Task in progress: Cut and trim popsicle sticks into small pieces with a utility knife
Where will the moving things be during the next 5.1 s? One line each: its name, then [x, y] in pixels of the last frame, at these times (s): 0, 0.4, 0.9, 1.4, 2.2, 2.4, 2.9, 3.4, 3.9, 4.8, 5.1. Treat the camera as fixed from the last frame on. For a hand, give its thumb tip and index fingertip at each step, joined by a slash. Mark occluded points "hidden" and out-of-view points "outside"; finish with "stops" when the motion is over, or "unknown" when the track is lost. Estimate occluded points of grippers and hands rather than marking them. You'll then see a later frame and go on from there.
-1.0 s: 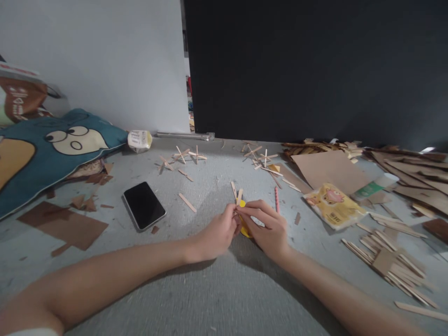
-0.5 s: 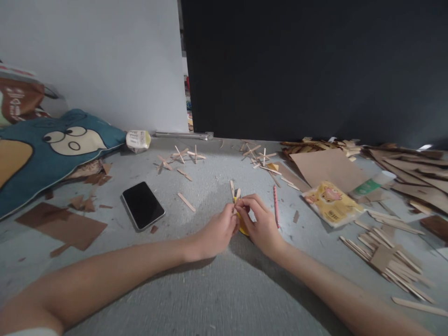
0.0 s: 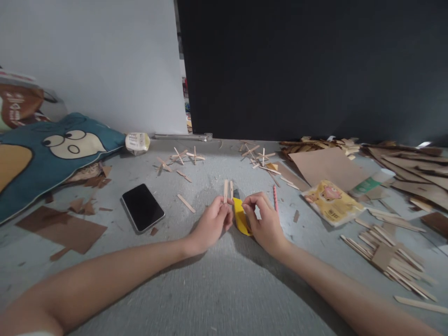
yellow and black utility knife: [240, 215] [238, 211] [245, 209] [245, 210] [244, 214] [244, 211] [246, 207] [246, 207] [255, 199] [248, 207] [248, 208]
short popsicle stick piece: [226, 192] [226, 194] [221, 188] [222, 190] [223, 190] [224, 190] [225, 191] [225, 191] [225, 191] [241, 201] [240, 200]
left hand: [271, 200]/[274, 207] [265, 194]/[269, 203] [261, 193]/[263, 206] [264, 196]/[267, 200] [261, 196]/[266, 206] [262, 194]/[263, 211] [265, 194]/[262, 209] [266, 193]/[263, 206] [266, 194]/[268, 200] [276, 211]/[281, 210] [277, 212]/[280, 208]
right hand: [285, 203]/[282, 208] [279, 216]/[268, 199] [289, 214]/[278, 199] [289, 216]/[276, 201] [287, 218]/[275, 204] [287, 214]/[275, 204] [288, 206]/[276, 202] [288, 203]/[276, 202] [295, 198]/[285, 192] [279, 209]/[274, 209] [279, 209]/[273, 208]

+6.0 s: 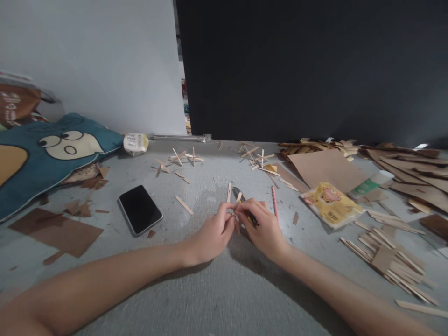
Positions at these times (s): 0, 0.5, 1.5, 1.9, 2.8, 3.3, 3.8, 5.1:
short popsicle stick piece: [237, 202] [240, 201] [242, 206] [241, 210] [240, 208] [228, 210] [220, 200] [217, 194]
left hand: [276, 215]/[278, 212] [276, 209]/[275, 210] [279, 209]/[271, 216] [279, 209]/[272, 209] [275, 205]/[270, 207] [280, 210]/[278, 212] [273, 201]/[266, 199] [267, 198]/[261, 191]
right hand: [278, 210]/[275, 216] [279, 210]/[275, 216] [289, 198]/[294, 212] [288, 202]/[287, 205] [289, 204]/[286, 206] [283, 210]/[279, 209] [283, 212]/[280, 199] [285, 221]/[274, 202]

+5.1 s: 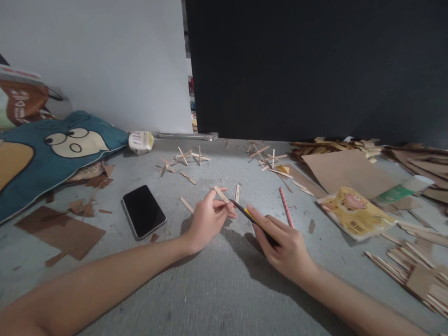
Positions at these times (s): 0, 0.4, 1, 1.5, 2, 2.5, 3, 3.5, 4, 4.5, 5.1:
yellow and black utility knife: [253, 220] [252, 224] [252, 227] [251, 233] [253, 230] [253, 229] [252, 225] [252, 225] [252, 223] [265, 212] [263, 211]
right hand: [295, 226]/[283, 206] [294, 229]/[282, 209] [293, 231]/[280, 211] [289, 238]/[276, 212] [299, 240]/[279, 214] [297, 237]/[279, 211] [295, 230]/[285, 208] [295, 231]/[283, 208] [289, 227]/[280, 209] [300, 218]/[291, 210] [299, 214]/[291, 208]

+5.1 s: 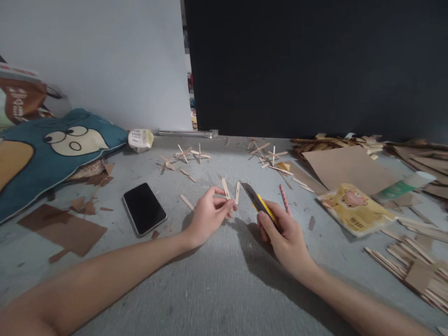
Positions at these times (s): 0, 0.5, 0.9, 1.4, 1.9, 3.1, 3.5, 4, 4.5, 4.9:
yellow and black utility knife: [263, 208] [275, 200] [253, 208] [254, 213] [251, 217] [254, 215] [253, 213] [253, 211] [256, 204] [253, 208]
short popsicle stick piece: [226, 190] [228, 207] [231, 201] [221, 187] [226, 189] [232, 190] [233, 188] [232, 187] [235, 189] [231, 188]
left hand: [275, 198]/[264, 198] [280, 207]/[280, 211] [285, 206]/[278, 210] [273, 196]/[265, 199] [274, 197]/[267, 205] [274, 198]/[269, 206] [275, 195]/[272, 198] [274, 193]/[271, 199] [277, 195]/[273, 202] [276, 193]/[271, 199]
right hand: [299, 211]/[291, 205] [300, 204]/[301, 197] [281, 209]/[290, 224] [297, 220]/[286, 204] [292, 222]/[280, 202] [294, 219]/[283, 202] [291, 215]/[282, 201] [290, 214]/[282, 200] [297, 207]/[285, 198] [292, 209]/[280, 198]

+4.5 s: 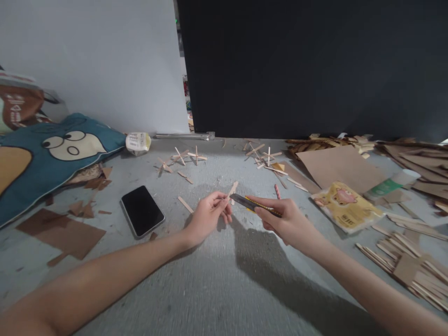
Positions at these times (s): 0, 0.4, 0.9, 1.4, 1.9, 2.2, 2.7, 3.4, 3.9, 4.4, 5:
yellow and black utility knife: [253, 205] [251, 209] [248, 214] [249, 213] [252, 206] [252, 206] [252, 203] [251, 211] [250, 213] [248, 212] [245, 203]
short popsicle stick piece: [232, 191] [229, 189] [227, 188] [226, 188] [229, 189] [229, 189] [228, 188] [239, 200] [240, 201] [239, 200] [233, 193]
left hand: [273, 196]/[270, 203] [272, 194]/[268, 200] [271, 194]/[267, 200] [270, 193]/[267, 200] [270, 193]/[267, 201] [270, 193]/[267, 201] [270, 193]/[266, 200] [286, 212]/[280, 214] [284, 214]/[280, 215] [284, 213]/[279, 215] [281, 207]/[274, 205]
right hand: [292, 207]/[282, 199] [287, 210]/[276, 199] [284, 215]/[276, 199] [285, 215]/[276, 198] [289, 206]/[281, 198] [290, 205]/[281, 197] [293, 202]/[282, 195] [285, 208]/[281, 209] [283, 211]/[277, 211] stops

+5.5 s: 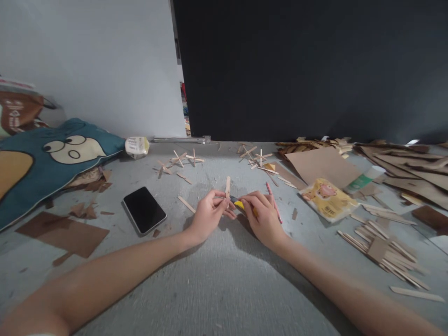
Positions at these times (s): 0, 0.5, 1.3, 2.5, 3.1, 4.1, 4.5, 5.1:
short popsicle stick piece: [227, 188] [226, 190] [232, 193] [236, 194] [234, 196] stops
left hand: [273, 195]/[267, 199] [267, 193]/[264, 201] [271, 196]/[269, 205] [275, 198]/[271, 211] [276, 204]/[269, 215] [276, 210]/[275, 215] [273, 210]/[276, 211] [275, 209]/[276, 211]
right hand: [283, 201]/[276, 202] [283, 203]/[280, 201] [289, 207]/[276, 197] [292, 205]/[276, 198] [292, 205]/[275, 202] stops

